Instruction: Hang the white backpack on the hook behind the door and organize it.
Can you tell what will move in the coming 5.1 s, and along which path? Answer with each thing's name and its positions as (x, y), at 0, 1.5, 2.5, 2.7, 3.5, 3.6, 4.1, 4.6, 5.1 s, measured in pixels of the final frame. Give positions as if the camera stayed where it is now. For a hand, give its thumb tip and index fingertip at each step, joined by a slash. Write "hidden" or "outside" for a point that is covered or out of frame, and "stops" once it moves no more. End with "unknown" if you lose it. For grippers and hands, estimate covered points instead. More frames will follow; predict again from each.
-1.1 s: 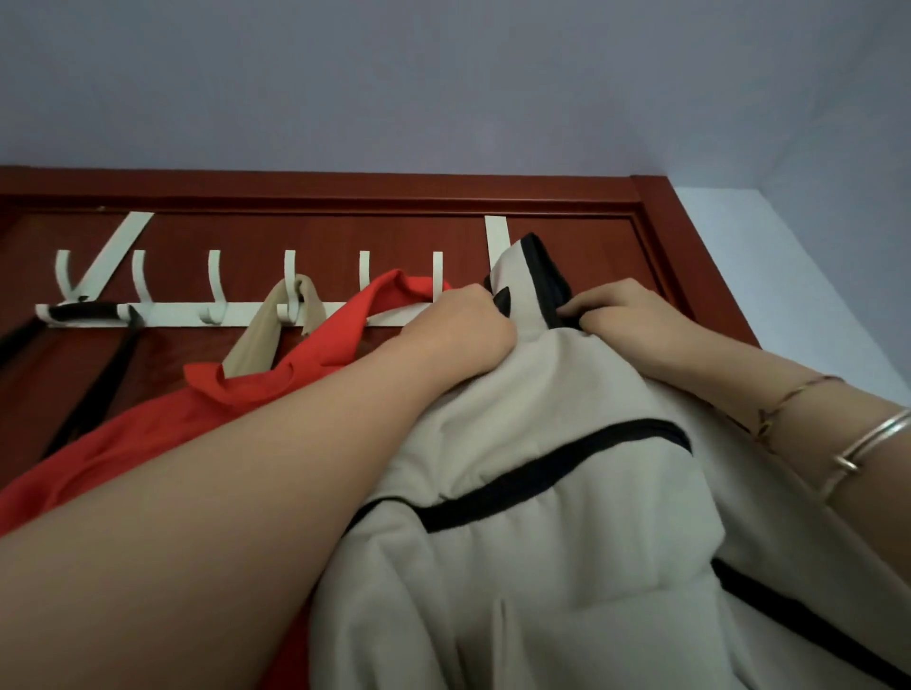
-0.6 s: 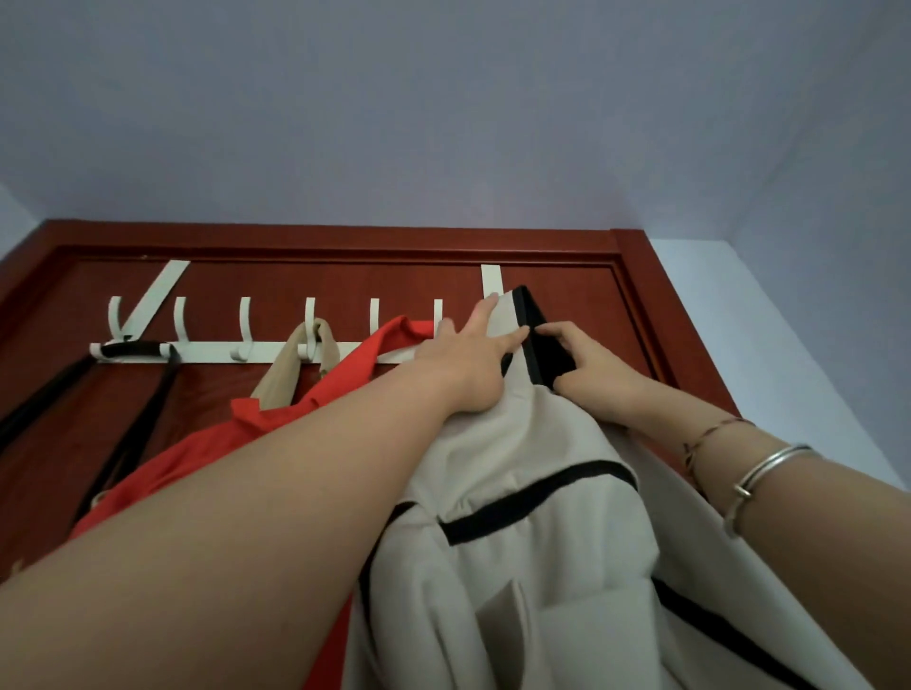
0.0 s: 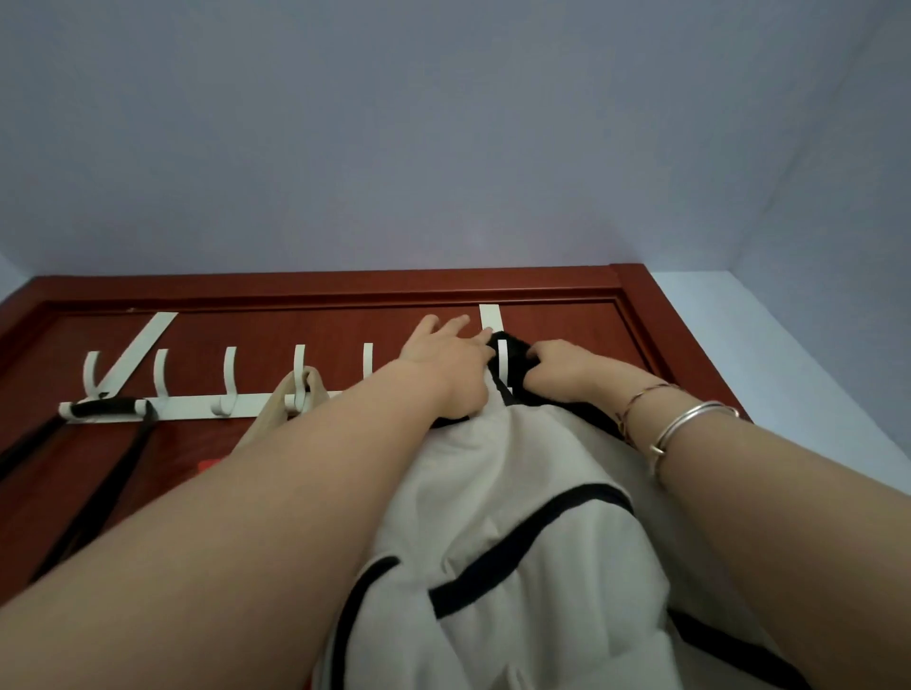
white backpack with black trim: (527, 583) outside outside outside outside outside outside outside outside
tan canvas backpack: (270, 417) hidden outside outside outside stops
red Camel backpack: (208, 464) (208, 464) (208, 464) outside outside outside outside outside outside
left hand: (468, 381)/(488, 349) outside outside outside outside outside (67, 604)/(111, 578) outside outside
right hand: (529, 378)/(521, 365) outside unknown

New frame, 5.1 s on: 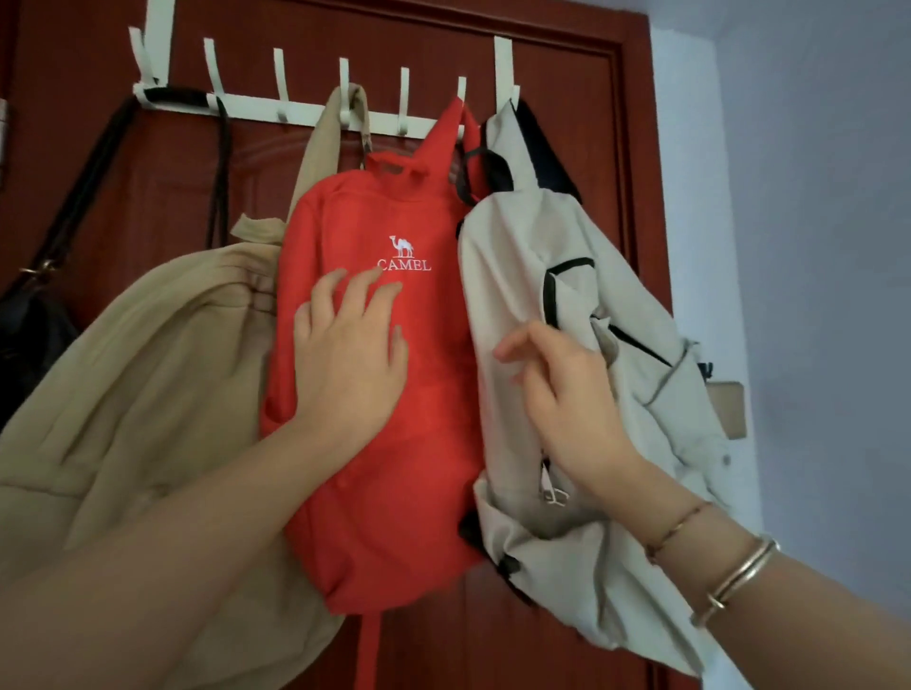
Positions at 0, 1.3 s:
white backpack with black trim: (591, 413) (494, 427)
red Camel backpack: (384, 384) (360, 311)
left hand: (417, 331)/(396, 280) (426, 333)/(364, 327)
right hand: (550, 363)/(510, 349) (613, 400)/(637, 363)

